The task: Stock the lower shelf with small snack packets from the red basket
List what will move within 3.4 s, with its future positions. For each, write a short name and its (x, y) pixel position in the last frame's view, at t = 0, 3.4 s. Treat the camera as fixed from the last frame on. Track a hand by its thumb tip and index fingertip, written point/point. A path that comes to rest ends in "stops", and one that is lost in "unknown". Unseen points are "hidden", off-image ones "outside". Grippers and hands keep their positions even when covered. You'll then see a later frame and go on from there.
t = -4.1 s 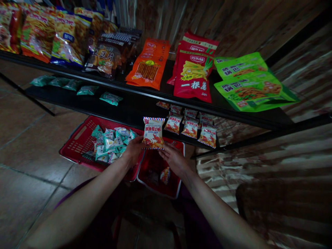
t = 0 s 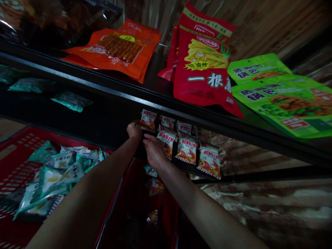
left hand: (140, 125)/(142, 120) (150, 152)/(151, 143)

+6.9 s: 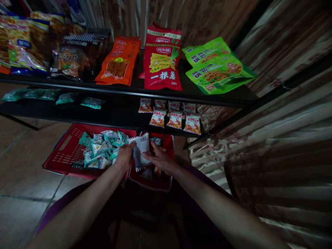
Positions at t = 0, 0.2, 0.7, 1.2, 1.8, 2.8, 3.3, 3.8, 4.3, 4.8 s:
small white and orange snack packet with striped edges: (141, 151) (150, 146) (142, 145) (150, 154) (149, 143) (141, 134) (134, 135) (132, 136) (136, 131) (136, 132)
left hand: (137, 141)/(136, 144) (146, 143)/(142, 139) (141, 137)/(143, 136) (149, 145)/(151, 142) (134, 135)/(138, 136) unknown

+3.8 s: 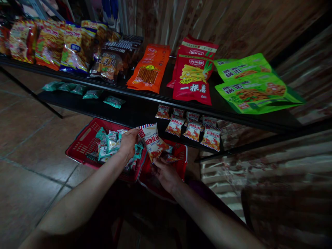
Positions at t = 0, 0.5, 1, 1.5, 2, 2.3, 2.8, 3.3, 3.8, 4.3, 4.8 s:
small white and orange snack packet with striped edges: (153, 142) (157, 138) (156, 139) (157, 140) (159, 141) (157, 139) (157, 136) (161, 133) (162, 142) (166, 145) (164, 142)
left hand: (140, 129)/(142, 132) (154, 139)/(153, 135) (154, 139)/(152, 137) (149, 140)/(150, 140) (151, 140)/(155, 139) (151, 139)/(151, 139) (151, 136)/(153, 135) (155, 144)/(153, 139) (154, 150)/(153, 146) (157, 154)/(156, 148) (157, 151)/(157, 145)
right hand: (153, 159)/(155, 157) (153, 154)/(157, 153) (154, 155)/(157, 154) (156, 153)/(157, 155) (156, 154)/(154, 156) (160, 151)/(159, 152) (171, 147)/(172, 149) (162, 151)/(165, 151) (182, 137)/(183, 138) (185, 136)/(187, 137) (177, 139)/(177, 140)

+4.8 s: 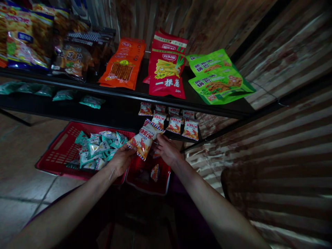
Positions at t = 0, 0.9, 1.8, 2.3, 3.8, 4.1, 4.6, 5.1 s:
small white and orange snack packet with striped edges: (145, 139) (146, 132) (132, 140) (135, 141) (135, 141) (139, 141) (135, 142) (135, 142)
left hand: (138, 149)/(138, 143) (140, 145)/(131, 132) (125, 136)/(130, 132) (123, 133)/(123, 132) (121, 133)/(120, 131) (125, 135)/(126, 135) (122, 137)/(120, 137) (122, 137)/(119, 137)
right hand: (156, 134)/(157, 136) (145, 143)/(153, 130) (145, 147)/(147, 147) (145, 147)/(150, 147) (150, 145)/(152, 147) (152, 144)/(155, 146) (146, 148)/(149, 147) (148, 147)/(152, 137)

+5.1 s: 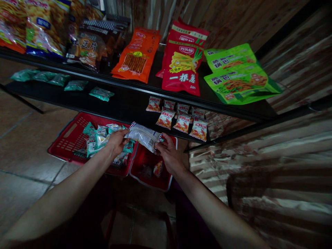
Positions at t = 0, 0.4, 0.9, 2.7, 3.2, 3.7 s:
small white and orange snack packet with striped edges: (143, 137) (140, 135) (140, 138) (149, 126) (153, 109) (154, 108)
left hand: (130, 131)/(128, 130) (128, 130)/(126, 129) (129, 132)/(128, 131) (144, 138)/(146, 136) (147, 117)/(149, 113) unknown
right hand: (156, 142)/(161, 134) (157, 150)/(146, 140) (148, 148)/(144, 138) (152, 137)/(156, 129) (152, 123)/(157, 113) (152, 123)/(154, 114)

